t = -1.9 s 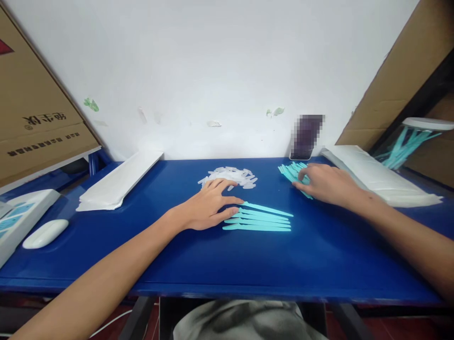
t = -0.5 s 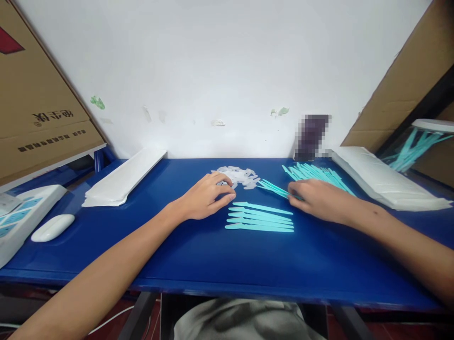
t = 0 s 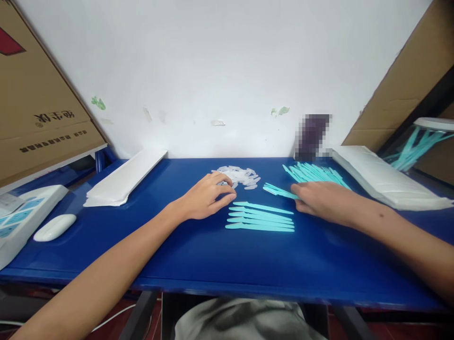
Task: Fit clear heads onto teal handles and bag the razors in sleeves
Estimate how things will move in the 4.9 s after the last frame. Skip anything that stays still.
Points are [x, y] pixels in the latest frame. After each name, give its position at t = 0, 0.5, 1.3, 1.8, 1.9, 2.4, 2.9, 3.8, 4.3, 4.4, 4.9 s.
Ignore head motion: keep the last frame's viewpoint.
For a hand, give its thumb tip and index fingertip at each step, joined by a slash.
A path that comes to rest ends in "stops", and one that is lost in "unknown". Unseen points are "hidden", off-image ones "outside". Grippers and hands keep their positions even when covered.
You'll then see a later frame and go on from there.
small bunch of teal handles: [280, 192] [270, 196] [258, 196] stops
left hand: [235, 197]/[236, 198] [235, 197]/[238, 196] [239, 202]/[243, 196] [242, 219]/[248, 203] [243, 223]/[249, 205] [243, 228]/[248, 211] [246, 215]/[250, 206] [243, 210]/[249, 205] [240, 207]/[250, 203] [239, 204]/[249, 200] [239, 200]/[246, 193]
right hand: [297, 202]/[299, 202] [287, 200]/[286, 201] [268, 204]/[265, 201] [269, 209]/[262, 206] [269, 211]/[261, 208] [271, 219]/[260, 216] [272, 205]/[261, 203] [272, 203]/[266, 197] [273, 202]/[270, 200] [274, 204]/[274, 202] [268, 203]/[272, 205]

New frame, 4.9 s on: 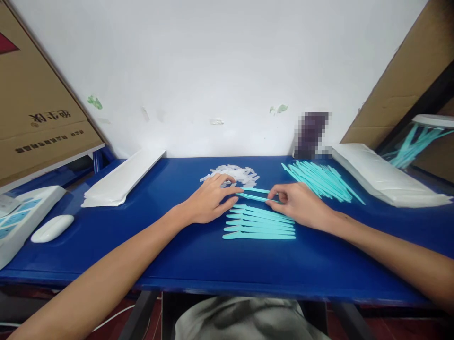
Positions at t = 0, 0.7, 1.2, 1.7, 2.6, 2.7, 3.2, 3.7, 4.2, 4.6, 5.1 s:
small bunch of teal handles: [258, 197] [268, 202] [269, 202] hidden hidden hidden hidden hidden hidden hidden hidden
teal razor handle: hidden hidden hidden [281, 179] [281, 183] [280, 188] [259, 192] [259, 192] [255, 194] stops
left hand: [237, 199]/[244, 192] [242, 206]/[248, 197] [243, 200]/[246, 189] [241, 200]/[245, 196] [240, 201]/[246, 196] [240, 201]/[246, 196] [238, 196]/[245, 186] [232, 192]/[233, 193] stops
right hand: [267, 201]/[270, 203] [293, 180]/[292, 179] [297, 180]/[296, 180] [291, 186]/[286, 189] [298, 191]/[287, 188] [300, 193]/[290, 192] [273, 191]/[267, 193] [270, 199]/[267, 194] [268, 202]/[260, 197] [265, 218]/[252, 197] [266, 221]/[251, 199]

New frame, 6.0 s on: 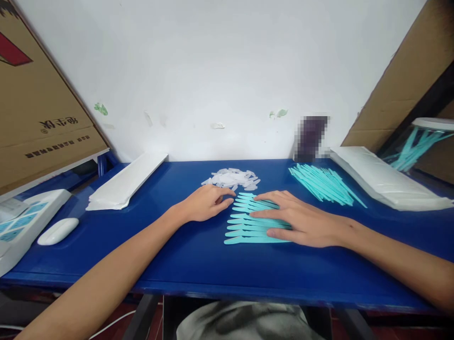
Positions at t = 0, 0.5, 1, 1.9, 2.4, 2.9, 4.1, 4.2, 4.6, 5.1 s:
pair of teal razor handles: hidden hidden hidden hidden [258, 195] [262, 192] [269, 183] [271, 181] [277, 177] [272, 177]
clear razor heads: hidden hidden hidden hidden hidden [231, 190] [224, 194] [226, 196] [229, 201] [222, 201]
left hand: [233, 200]/[237, 198] [234, 201]/[237, 198] [234, 200]/[237, 198] [229, 194]/[234, 187] [227, 195]/[235, 189] [228, 194]/[227, 194] [219, 193]/[221, 194] [220, 197]/[223, 197] [224, 203]/[226, 204] [217, 204]/[218, 207]
right hand: [269, 235]/[249, 216] [270, 238]/[249, 218] [271, 247]/[248, 229] [268, 203]/[265, 199] [269, 197]/[266, 197] [274, 191]/[273, 193] [277, 190]/[270, 185] [277, 190]/[271, 183] [280, 188]/[273, 181] [280, 183]/[272, 186]

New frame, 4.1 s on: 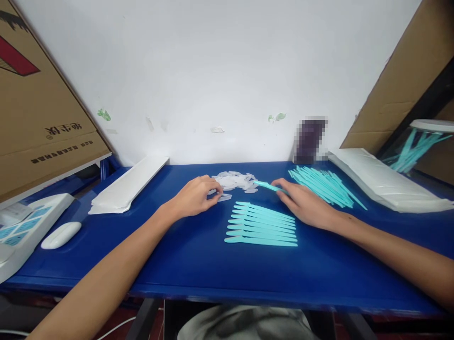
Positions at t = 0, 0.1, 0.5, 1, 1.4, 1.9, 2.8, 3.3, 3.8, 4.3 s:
pair of teal razor handles: [269, 186] [271, 184] [277, 179] [272, 180] [272, 182] [270, 186] [262, 195] stops
clear razor heads: [225, 197] [226, 199] [229, 204] [222, 204] [223, 202] [224, 199] [229, 194] [238, 194] stops
left hand: [220, 196]/[222, 197] [220, 200]/[223, 200] [224, 206]/[226, 207] [218, 207]/[219, 210] [219, 202]/[221, 203] [221, 200]/[225, 202] [223, 196]/[227, 196] [231, 197]/[239, 193] stops
right hand: [277, 193]/[270, 187] [277, 193]/[271, 186] [279, 190]/[273, 183] [279, 186]/[272, 188] [278, 188]/[274, 194] [277, 190]/[273, 192] [270, 199]/[258, 192] [270, 202]/[255, 189] stops

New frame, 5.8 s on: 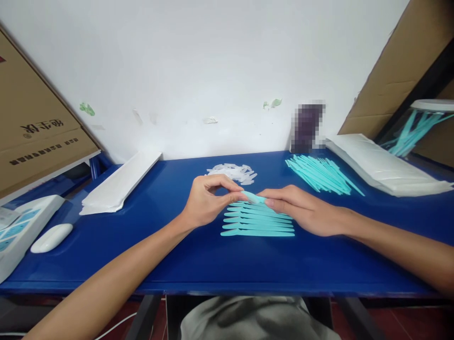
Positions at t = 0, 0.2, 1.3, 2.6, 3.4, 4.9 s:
pair of teal razor handles: [258, 200] [261, 202] [263, 191] stops
pair of teal razor handles: [259, 202] [259, 202] [259, 202] [259, 202] [256, 196] [262, 178]
clear razor heads: hidden hidden hidden hidden [228, 184] [231, 194]
left hand: [249, 199]/[241, 195] [251, 204]/[245, 201] [221, 188]/[228, 187] [215, 183]/[219, 185] [222, 186]/[224, 182] [228, 187]/[231, 181]
right hand: [264, 201]/[255, 210] [265, 205]/[261, 217] [268, 191]/[267, 186] [266, 204]/[266, 206] [272, 200]/[276, 204] [276, 179]/[278, 185]

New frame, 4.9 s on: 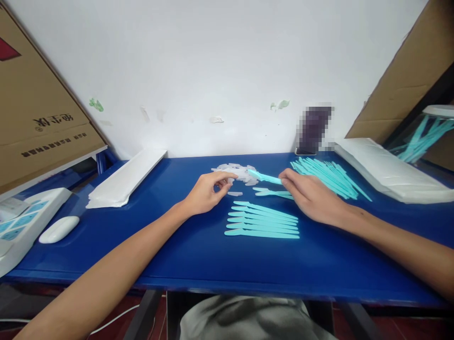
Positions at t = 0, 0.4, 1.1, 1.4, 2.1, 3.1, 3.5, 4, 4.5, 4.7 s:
pair of teal razor handles: [268, 178] [268, 180] [262, 190] [258, 191] [254, 192] [256, 189] [260, 187] [263, 190] [270, 199] [270, 198]
clear razor heads: [235, 194] [235, 194] [237, 192] [236, 190] [236, 192] [244, 188] [248, 186] [250, 189] [254, 196] [254, 194]
left hand: [233, 186]/[236, 180] [230, 187]/[238, 191] [235, 194]/[239, 195] [235, 193]/[236, 194] [235, 192]/[236, 194] [237, 187]/[252, 183] [242, 182]/[239, 186] [234, 180]/[227, 188] [211, 172]/[205, 181] [210, 169]/[206, 177]
right hand: [282, 180]/[283, 187] [281, 182]/[284, 189] [278, 190]/[278, 193] [274, 190]/[275, 194] [269, 192]/[273, 197] [269, 189]/[266, 195] [271, 187]/[269, 199] [278, 193]/[281, 200] [283, 201]/[290, 201] [281, 200]/[289, 202]

